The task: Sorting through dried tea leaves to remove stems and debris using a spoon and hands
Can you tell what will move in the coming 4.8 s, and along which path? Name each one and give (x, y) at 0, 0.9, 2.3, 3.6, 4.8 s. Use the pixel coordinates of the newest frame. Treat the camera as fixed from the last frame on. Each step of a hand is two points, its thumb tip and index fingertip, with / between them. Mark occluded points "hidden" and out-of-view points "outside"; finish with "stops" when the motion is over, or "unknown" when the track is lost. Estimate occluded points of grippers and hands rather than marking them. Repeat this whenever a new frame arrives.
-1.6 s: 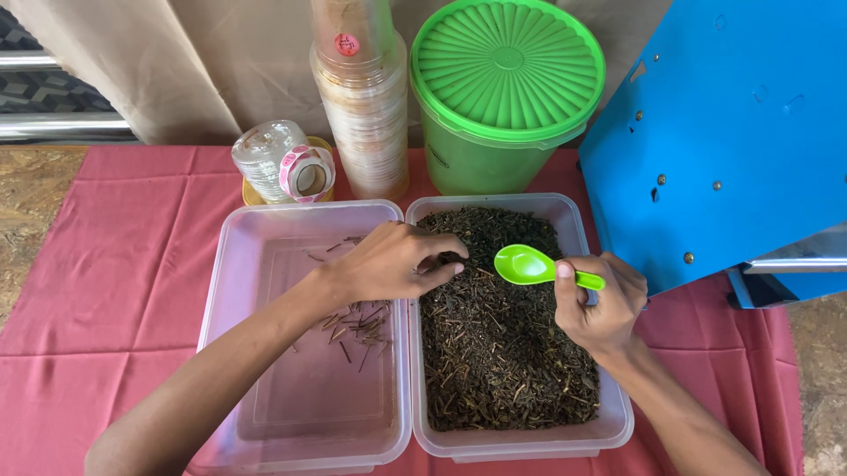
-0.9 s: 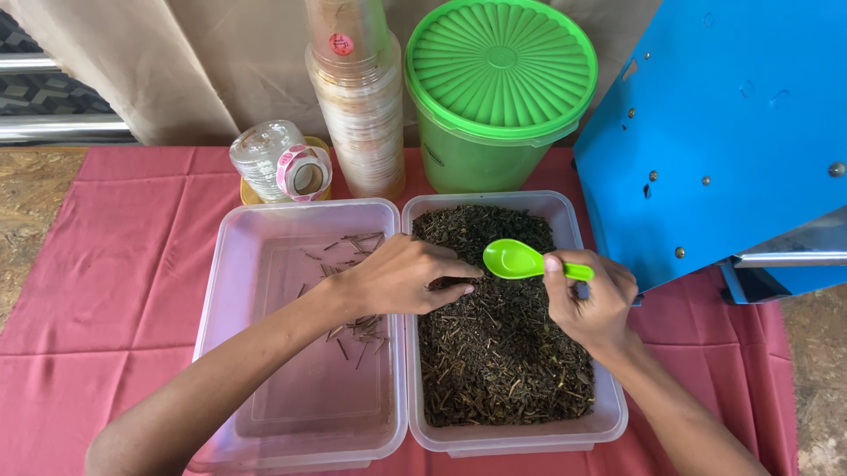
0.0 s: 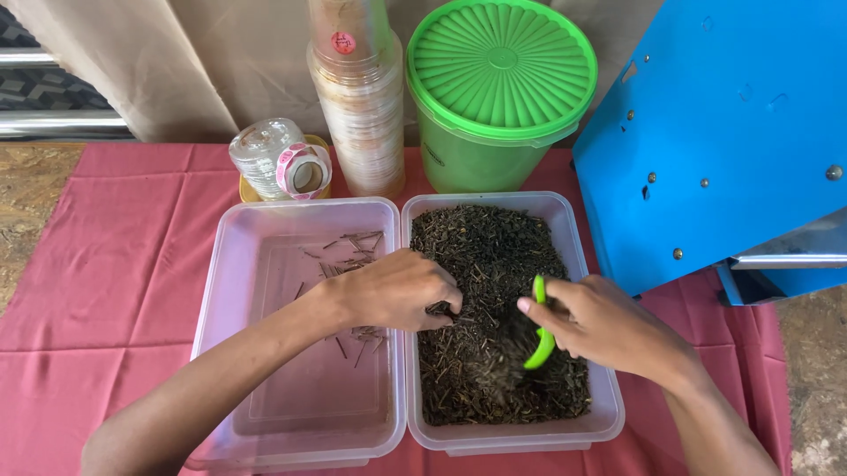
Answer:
green plastic spoon: (544, 328) (539, 250) (521, 247) (470, 276) (502, 249)
left hand: (449, 320)/(450, 308) (443, 266)/(457, 263) (439, 259)/(445, 255) (315, 299)/(346, 284) (382, 262)/(399, 255)
right hand: (526, 309)/(529, 315) (547, 263)/(537, 256) (537, 251)/(527, 245) (485, 281)/(479, 274) (502, 231)/(510, 233)

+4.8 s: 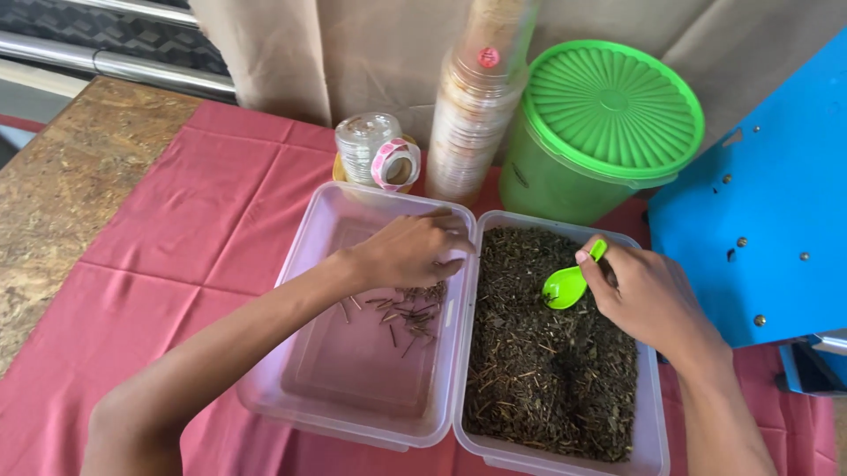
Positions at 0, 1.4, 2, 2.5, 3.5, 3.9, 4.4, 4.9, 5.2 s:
green plastic spoon: (577, 275) (581, 251) (625, 266) (626, 270) (630, 272) (620, 269) (620, 269) (632, 264) (625, 263)
left hand: (457, 261)/(472, 259) (492, 236)/(504, 208) (486, 236)/(504, 207) (486, 235)/(504, 208) (488, 234)/(505, 207) stops
right hand: (582, 258)/(587, 262) (598, 272)/(588, 246) (649, 268)/(638, 259) (645, 267)/(648, 266) (655, 264)/(663, 266) (643, 265)/(647, 263) (645, 264)/(645, 264) (655, 257)/(661, 260) (648, 258)/(649, 262)

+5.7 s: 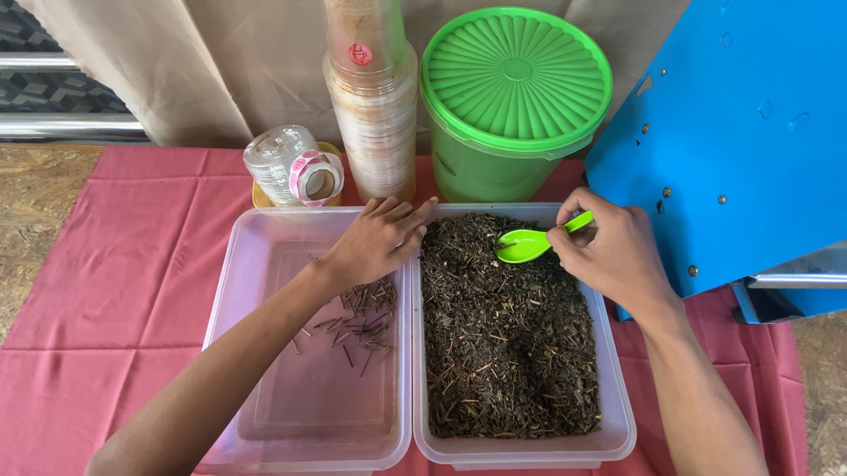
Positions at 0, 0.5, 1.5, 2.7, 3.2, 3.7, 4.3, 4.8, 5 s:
green plastic spoon: (541, 241) (534, 236) (493, 245) (500, 245) (497, 247) (498, 244) (503, 233) stops
left hand: (424, 229)/(435, 206) (427, 232)/(434, 208) (432, 248)/(462, 241) (448, 254)/(452, 252) (451, 259)/(449, 256) (449, 253)/(457, 248) (446, 253)/(455, 251) (449, 251)/(447, 249) (450, 251)/(446, 250)
right hand: (565, 234)/(562, 234) (560, 234)/(555, 236) (515, 241)/(510, 239) (519, 239)/(512, 236) (517, 239)/(511, 239) (519, 239)/(513, 237) (529, 232)/(522, 229) stops

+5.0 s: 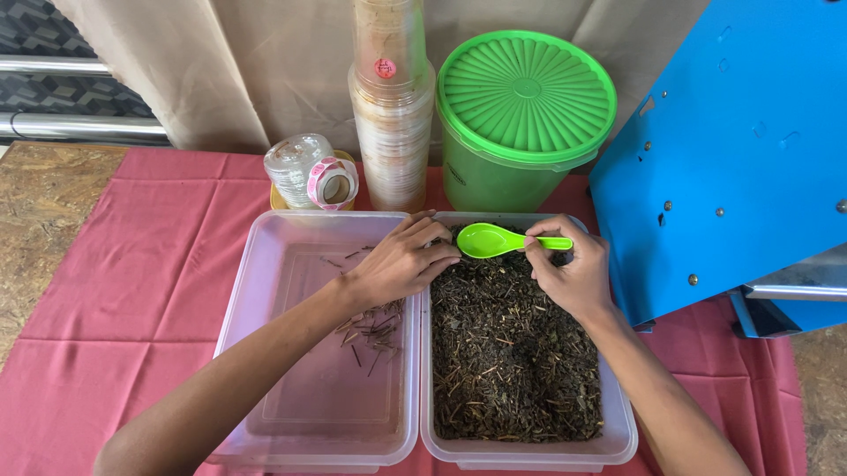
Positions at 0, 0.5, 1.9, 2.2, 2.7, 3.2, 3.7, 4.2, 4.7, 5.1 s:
right hand: (532, 240)/(527, 238) (530, 243)/(523, 242) (522, 247)/(517, 248) (528, 243)/(521, 244) (519, 244)/(513, 249) (521, 240)/(508, 234) (530, 242)/(516, 241) stops

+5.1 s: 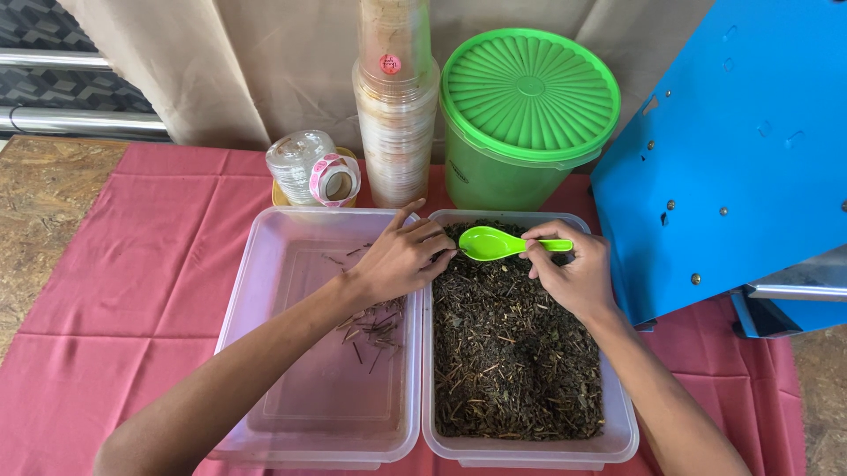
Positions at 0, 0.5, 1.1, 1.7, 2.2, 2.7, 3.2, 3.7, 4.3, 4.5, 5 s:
green plastic spoon: (511, 245) (512, 242) (512, 242) (514, 244) (509, 238) (498, 231) (503, 226) (489, 236) (504, 262) (510, 252) (533, 312)
right hand: (534, 244)/(523, 243) (536, 243)/(524, 240) (534, 241)/(526, 239) (538, 243)/(527, 242) (529, 240)/(517, 243) (526, 241)/(511, 237) (539, 239)/(511, 229) (520, 253)/(494, 236) (529, 279)/(503, 271) (536, 270)/(507, 257) (533, 311)/(541, 326)

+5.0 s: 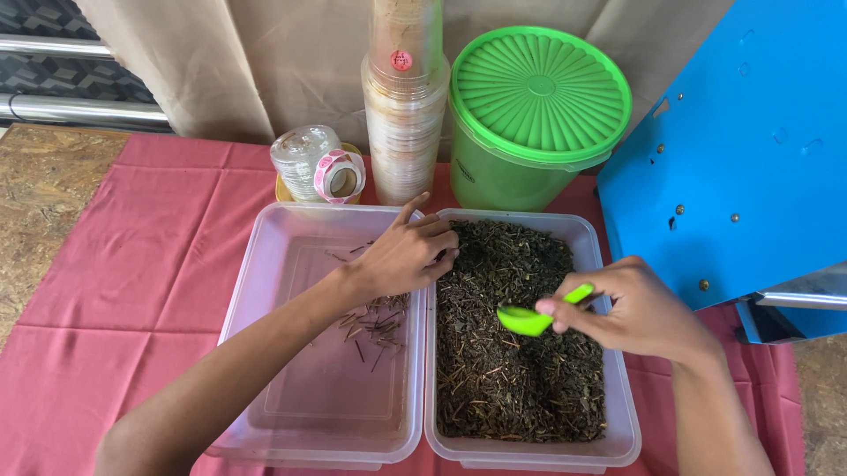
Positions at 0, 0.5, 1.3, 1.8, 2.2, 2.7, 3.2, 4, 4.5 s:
green plastic spoon: (541, 315) (533, 326) (536, 350) (531, 378) (519, 354) (519, 346) (522, 344) (528, 332) (541, 329)
left hand: (453, 252)/(449, 252) (437, 265)/(435, 260) (442, 257)/(439, 234) (440, 260)/(432, 246) (438, 260)/(432, 249) (444, 262)/(437, 246) (442, 259)/(439, 246) (447, 256)/(423, 251) (447, 256)/(423, 252)
right hand: (542, 314)/(550, 329) (530, 328)/(539, 338) (526, 345)/(545, 364) (521, 398)/(540, 399) (506, 373)/(521, 380) (508, 366)/(502, 360) (521, 354)/(508, 351) (523, 345)/(520, 340) (536, 343)/(528, 338)

